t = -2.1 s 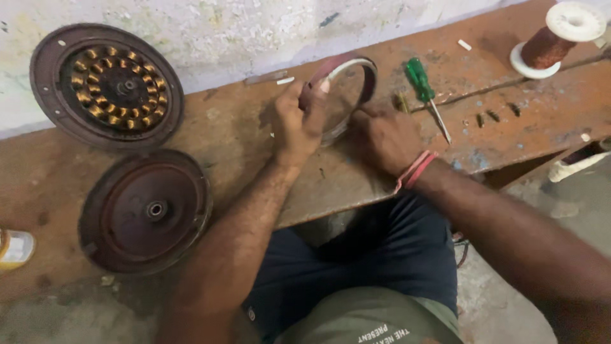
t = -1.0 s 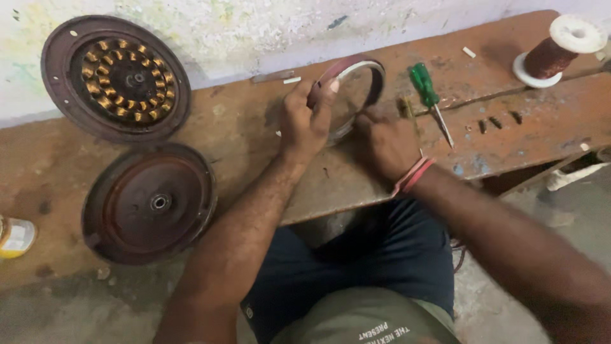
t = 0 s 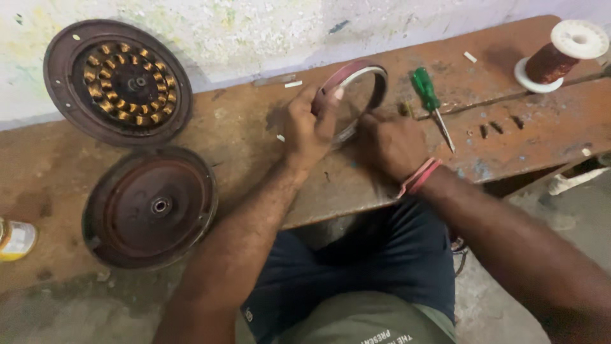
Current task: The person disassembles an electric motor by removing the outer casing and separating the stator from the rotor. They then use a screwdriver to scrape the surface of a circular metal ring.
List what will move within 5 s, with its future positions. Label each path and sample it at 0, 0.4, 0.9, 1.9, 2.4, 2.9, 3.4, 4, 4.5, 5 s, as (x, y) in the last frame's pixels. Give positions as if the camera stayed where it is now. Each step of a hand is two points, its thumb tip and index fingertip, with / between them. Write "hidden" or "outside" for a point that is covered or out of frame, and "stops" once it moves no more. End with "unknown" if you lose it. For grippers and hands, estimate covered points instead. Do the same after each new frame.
green-handled screwdriver: (432, 107) (432, 107) (432, 107) (440, 97) (446, 91) (420, 106) (408, 96) (394, 105) (381, 103) (397, 101)
left hand: (337, 87)/(322, 107) (332, 83)/(319, 105) (328, 79)/(318, 96) (325, 77)/(318, 97) (322, 77)/(323, 83) (320, 76)/(322, 83) (318, 77)/(321, 84) (328, 82)/(315, 104) stops
right hand: (357, 142)/(356, 125) (351, 141)/(351, 126) (377, 122)/(375, 117) (454, 102)/(458, 90) (438, 80)/(420, 100) (395, 98)/(376, 114) (364, 121)/(368, 115) (362, 120)/(368, 115) (353, 122)/(360, 120) (357, 117)/(361, 116)

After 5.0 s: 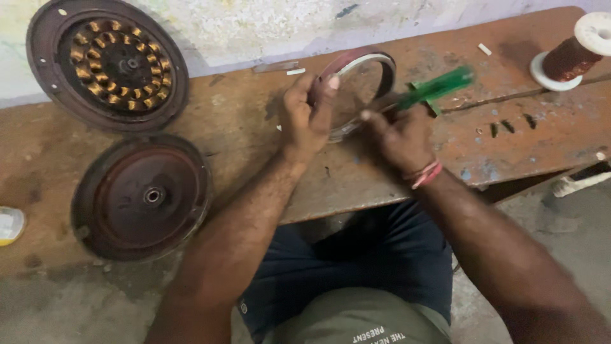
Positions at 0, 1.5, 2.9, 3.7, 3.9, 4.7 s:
green-handled screwdriver: (407, 99) (386, 103) (383, 101) (400, 100) (393, 104) (390, 107)
left hand: (333, 78)/(319, 101) (337, 78)/(323, 99) (338, 80)/(325, 101) (335, 82)/(322, 104) (335, 81)/(322, 102) (341, 80)/(337, 87)

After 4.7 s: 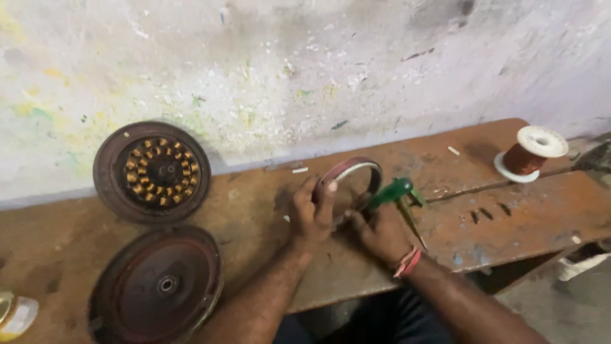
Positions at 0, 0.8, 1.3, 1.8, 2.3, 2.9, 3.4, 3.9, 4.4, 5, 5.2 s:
left hand: (331, 185)/(329, 189) (331, 185)/(330, 189) (331, 185)/(330, 189) (330, 187)/(326, 196) (330, 187)/(323, 199) (328, 187)/(323, 197) (328, 187)/(322, 200) (328, 193)/(329, 192) (319, 180)/(325, 182) (323, 192)/(326, 200) (322, 193)/(324, 200)

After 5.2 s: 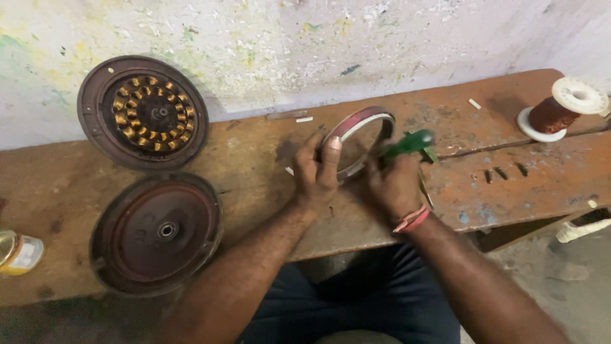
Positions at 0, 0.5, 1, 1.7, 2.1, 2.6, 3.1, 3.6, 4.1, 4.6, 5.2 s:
green-handled screwdriver: (391, 152) (375, 157) (392, 159) (385, 165) (377, 165) (391, 162) (378, 173) (459, 146) (456, 141) (447, 152) (447, 152)
right hand: (362, 159)/(369, 150) (355, 166)/(361, 161) (363, 160)/(368, 152) (362, 162)/(367, 153) (357, 168)/(358, 152) (364, 160)/(367, 152) (358, 169)/(363, 160) (422, 153)/(423, 144) (458, 147)/(466, 145) (438, 146)/(447, 143) (426, 142)/(430, 140)

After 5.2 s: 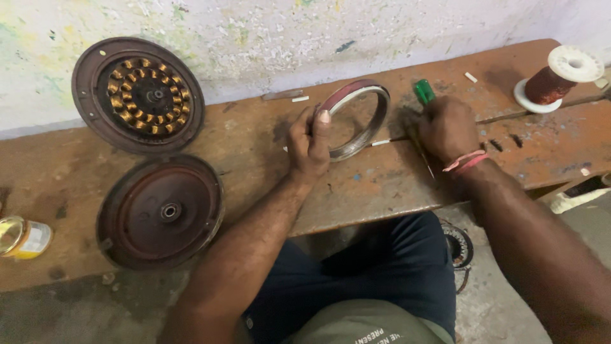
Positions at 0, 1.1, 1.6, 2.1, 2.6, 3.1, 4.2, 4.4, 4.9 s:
left hand: (324, 115)/(330, 117) (328, 116)/(331, 127) (330, 112)/(334, 110) (330, 108)/(334, 109) (336, 108)/(330, 120) stops
right hand: (423, 117)/(427, 114) (374, 145)/(366, 126) (349, 159)/(343, 152) (345, 154)/(340, 146) (348, 159)/(347, 151) (343, 155)/(343, 154) (355, 151)/(352, 142) (361, 152)/(354, 132) (354, 156)/(355, 142)

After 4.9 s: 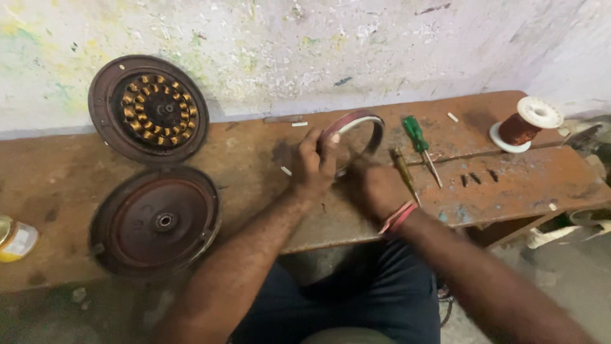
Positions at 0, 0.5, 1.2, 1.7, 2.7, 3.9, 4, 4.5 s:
green-handled screwdriver: (422, 148) (422, 148) (422, 148) (428, 144) (382, 183) (375, 185) (383, 178) (388, 151)
right hand: (347, 182)/(348, 169) (352, 185)/(347, 172) (410, 166)/(416, 161) (437, 151)/(438, 145) (360, 180)/(368, 176) (362, 185)/(362, 177) (364, 177)/(370, 174) (368, 156)/(374, 152)

